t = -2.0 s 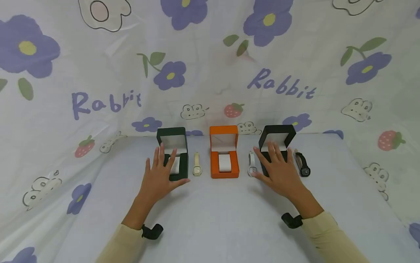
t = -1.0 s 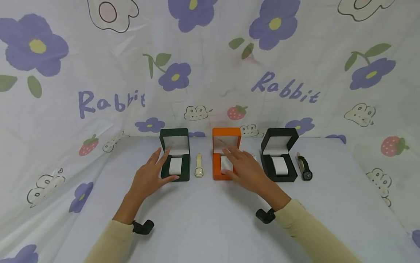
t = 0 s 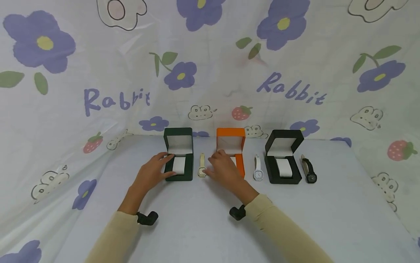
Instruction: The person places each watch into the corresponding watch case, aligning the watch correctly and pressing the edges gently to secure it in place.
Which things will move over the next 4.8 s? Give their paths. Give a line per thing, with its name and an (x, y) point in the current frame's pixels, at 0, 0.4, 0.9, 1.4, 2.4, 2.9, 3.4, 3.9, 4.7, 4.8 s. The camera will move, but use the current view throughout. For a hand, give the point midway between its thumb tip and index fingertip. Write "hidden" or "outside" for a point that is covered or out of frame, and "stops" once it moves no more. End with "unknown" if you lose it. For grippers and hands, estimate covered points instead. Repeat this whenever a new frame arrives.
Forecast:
cream-gold wristwatch: (202, 170) (202, 170) (202, 164) (201, 163) (201, 166) (207, 165) (210, 163) (217, 162) (234, 160) (234, 161)
white watch cushion: (179, 165) (179, 165) (179, 165) (179, 166) (178, 165) (178, 164) (178, 162) (184, 161) (211, 167) (214, 168)
left hand: (181, 162) (183, 160) (183, 161) (183, 162) (183, 162) (183, 161) (182, 159) (188, 160) (213, 164) (215, 164)
right hand: (210, 163) (206, 168) (205, 171) (205, 170) (205, 166) (209, 162) (211, 160) (217, 158) (233, 156) (233, 156)

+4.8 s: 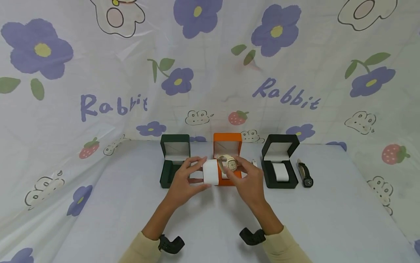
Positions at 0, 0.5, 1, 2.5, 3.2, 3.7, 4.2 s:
cream-gold wristwatch: (230, 164) (229, 167) (227, 167) (224, 168) (221, 169) (223, 172) (224, 174)
white watch cushion: (211, 172) (217, 173) (218, 172) (217, 171) (218, 172) (219, 174) (221, 176)
left hand: (212, 168) (218, 169) (219, 169) (217, 167) (218, 168) (219, 169) (220, 171)
right hand: (230, 160) (227, 163) (224, 164) (229, 165) (226, 167) (227, 171) (225, 174)

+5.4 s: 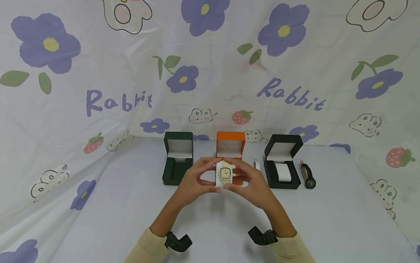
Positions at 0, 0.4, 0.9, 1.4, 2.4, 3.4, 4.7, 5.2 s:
cream-gold wristwatch: (225, 173) (225, 174) (225, 174) (225, 173) (223, 173) (217, 173) (188, 164) (182, 163)
white watch cushion: (224, 175) (224, 175) (224, 174) (223, 175) (223, 175) (217, 175) (188, 166) (182, 165)
left hand: (223, 170) (223, 170) (223, 170) (223, 170) (222, 169) (217, 170) (191, 163) (185, 161)
right hand: (227, 169) (226, 169) (226, 169) (225, 169) (225, 169) (222, 171) (198, 163) (191, 161)

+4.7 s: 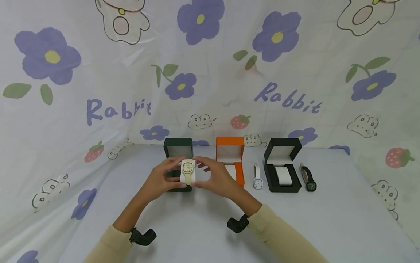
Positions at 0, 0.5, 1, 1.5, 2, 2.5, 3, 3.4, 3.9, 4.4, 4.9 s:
cream-gold wristwatch: (188, 169) (180, 167) (176, 167) (175, 168) (175, 168) (175, 169) (174, 169) (174, 173) stops
white watch cushion: (188, 172) (181, 170) (178, 170) (177, 171) (177, 172) (177, 173) (176, 173) (176, 176) stops
left hand: (191, 168) (185, 166) (182, 166) (181, 168) (180, 168) (181, 169) (181, 169) (177, 170) stops
right hand: (197, 168) (191, 167) (187, 167) (187, 168) (186, 168) (186, 169) (186, 169) (195, 153) (193, 144) stops

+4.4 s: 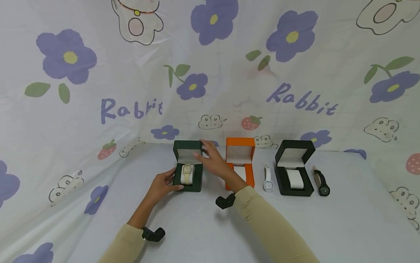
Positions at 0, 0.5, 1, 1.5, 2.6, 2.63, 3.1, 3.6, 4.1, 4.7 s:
dark green watch case: (188, 165) (188, 168) (187, 169) (187, 172) stops
right hand: (202, 144) (201, 147) (199, 152) (199, 157) (199, 162) (199, 162) (199, 165) (198, 172) stops

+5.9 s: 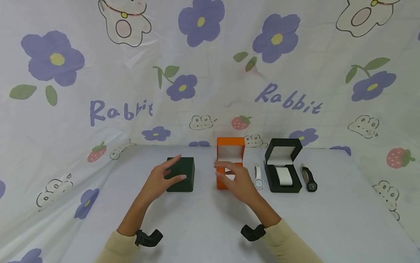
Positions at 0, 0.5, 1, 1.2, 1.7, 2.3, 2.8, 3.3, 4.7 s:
white wristwatch: (259, 181) (259, 181) (259, 181) (259, 181) (259, 181) (259, 181) (256, 174) (255, 173) (254, 176)
left hand: (189, 163) (204, 165) (216, 169) (220, 167) (222, 166) (226, 166) (228, 166) (228, 168) (231, 171)
right hand: (217, 166) (231, 165) (244, 164) (248, 163) (254, 162) (255, 168) (254, 174) (253, 175) (254, 171)

